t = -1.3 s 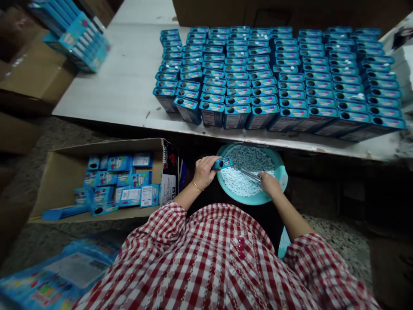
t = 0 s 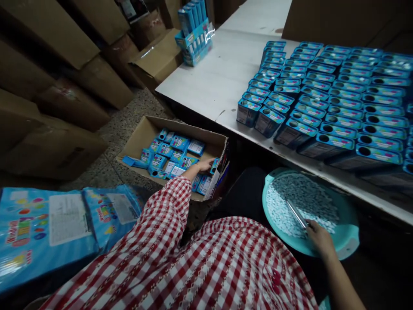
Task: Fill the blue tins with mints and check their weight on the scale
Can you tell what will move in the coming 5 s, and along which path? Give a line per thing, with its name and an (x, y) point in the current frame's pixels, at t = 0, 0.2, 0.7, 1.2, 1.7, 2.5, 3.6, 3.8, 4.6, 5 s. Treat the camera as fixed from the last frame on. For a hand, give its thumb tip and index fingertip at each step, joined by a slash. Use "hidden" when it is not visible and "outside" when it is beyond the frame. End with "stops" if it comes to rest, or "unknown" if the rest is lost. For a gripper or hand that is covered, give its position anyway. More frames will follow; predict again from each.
blue mint tin: hidden hidden hidden (212, 164) (210, 156) (203, 153) (263, 184) (263, 192) (266, 184) (288, 187)
narrow metal scoop: (297, 215) (302, 215) (299, 218) (299, 218) (299, 218) (299, 218) (299, 215) (292, 214) (283, 214) (315, 210)
left hand: (217, 169)/(223, 161) (212, 175)/(220, 162) (221, 172)/(218, 162) (218, 165)/(214, 161) (209, 154)/(205, 151) (197, 152)/(197, 149) (261, 191)/(264, 181) (259, 199)/(262, 189) (268, 186)/(263, 175) (284, 193)/(285, 182)
right hand: (307, 226)/(303, 221) (312, 226)/(306, 218) (363, 223)/(359, 216) outside outside (356, 154)/(367, 137) (307, 220)/(309, 222) (301, 227)/(301, 227) (292, 220)/(286, 216) (337, 235)/(324, 223)

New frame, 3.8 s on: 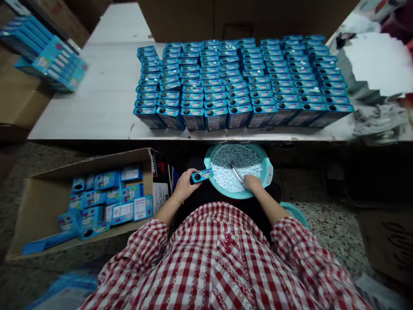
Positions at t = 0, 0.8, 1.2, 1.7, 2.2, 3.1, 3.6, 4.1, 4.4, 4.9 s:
blue mint tin: (201, 176) (201, 168) (217, 160) (228, 164) (218, 160) (220, 160) (225, 163) (224, 162) (213, 160) (213, 157)
narrow metal scoop: (238, 176) (234, 179) (243, 164) (238, 162) (246, 164) (244, 168) (236, 164) (245, 163) (236, 170) (237, 179)
left hand: (201, 183)/(199, 174) (201, 168)/(197, 162) (216, 166)/(214, 158) (226, 170)/(228, 161) (218, 165)/(215, 157) (218, 165)/(217, 157) (221, 168)/(226, 160) (221, 167)/(223, 159) (214, 165)/(210, 157) (213, 163)/(209, 156)
right hand: (244, 181)/(246, 180) (238, 180)/(234, 180) (256, 171)/(249, 169) (248, 161)/(243, 162) (256, 170)/(251, 167) (253, 173)/(247, 171) (246, 163)/(245, 166) (259, 166)/(251, 165) (247, 175)/(243, 175) (249, 180)/(243, 180)

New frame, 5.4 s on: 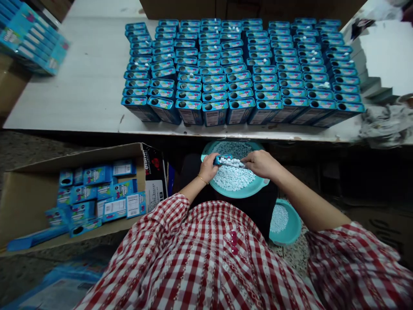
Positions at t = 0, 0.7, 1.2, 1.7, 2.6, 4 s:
blue mint tin: (220, 160) (211, 156) (215, 156) (222, 161) (221, 160) (209, 158)
narrow metal scoop: (234, 163) (229, 175) (240, 169) (235, 165) (242, 174) (247, 175)
left hand: (219, 165)/(221, 157) (211, 162)/(207, 154) (214, 163)/(212, 154) (218, 166)/(221, 157) (212, 166)/(219, 158) (202, 163)/(202, 154)
right hand: (247, 163)/(241, 167) (238, 177)/(234, 176) (251, 174)/(244, 172) (243, 166)/(240, 169) (254, 177)/(249, 175) (259, 175)/(251, 176)

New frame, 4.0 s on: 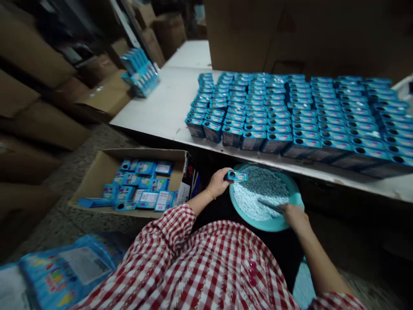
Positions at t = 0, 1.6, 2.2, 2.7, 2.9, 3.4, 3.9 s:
blue mint tin: (237, 177) (175, 122) stops
blue mint tin: (165, 201) (158, 193) (231, 181) (249, 185) (253, 190) (252, 186) (242, 179)
narrow metal scoop: (270, 206) hidden (269, 197) (267, 193) (267, 194) (273, 194) (251, 199)
left hand: (230, 179)/(233, 172) (161, 195)/(161, 184) (228, 177)/(226, 174) (248, 190)/(251, 183) (250, 192)/(256, 187) (247, 190)/(251, 183) (241, 185)/(239, 175)
right hand: (285, 209)/(275, 208) (258, 207)/(251, 205) (279, 207)/(271, 200) (284, 203)/(272, 196) (282, 197)/(271, 193) (290, 200)/(283, 200) (257, 203)/(254, 202)

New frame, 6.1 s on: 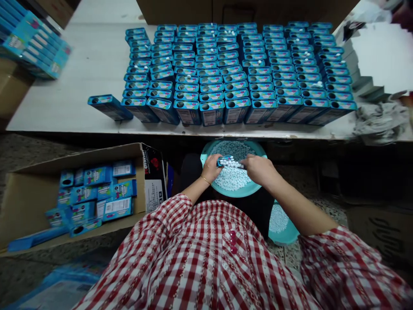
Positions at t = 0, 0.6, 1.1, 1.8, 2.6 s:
blue mint tin: (224, 162) (217, 161) (213, 158) (226, 163) (214, 159)
narrow metal scoop: (235, 164) (242, 165) (240, 165) (237, 165) (232, 179)
left hand: (221, 167)/(224, 159) (216, 167)/(216, 157) (215, 164)/(211, 154) (222, 168)/(225, 160) (214, 164)/(212, 155)

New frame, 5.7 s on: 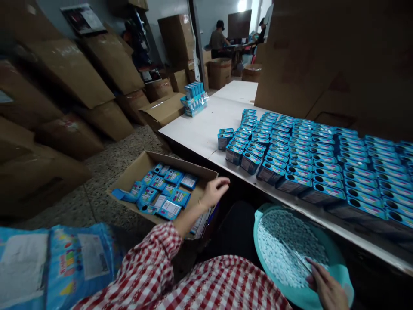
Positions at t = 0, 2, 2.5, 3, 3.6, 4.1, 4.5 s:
blue mint tin: (169, 210) (172, 213) (228, 203) (252, 225) (256, 225) (260, 224) (270, 224)
narrow metal scoop: (298, 257) (305, 266) (305, 266) (288, 253) (304, 248) (275, 249) (304, 254)
left hand: (228, 184)/(230, 178) (173, 213)/(176, 201) (222, 215)/(222, 197) (254, 225)/(255, 223) (261, 224)/(258, 221) (263, 227)/(260, 219) (267, 229)/(269, 219)
right hand: (309, 266)/(305, 259) (292, 285)/(290, 280) (290, 283)/(286, 275) (302, 271)/(297, 268) (317, 266)/(310, 258) (287, 260)/(278, 253) (324, 278)/(306, 260)

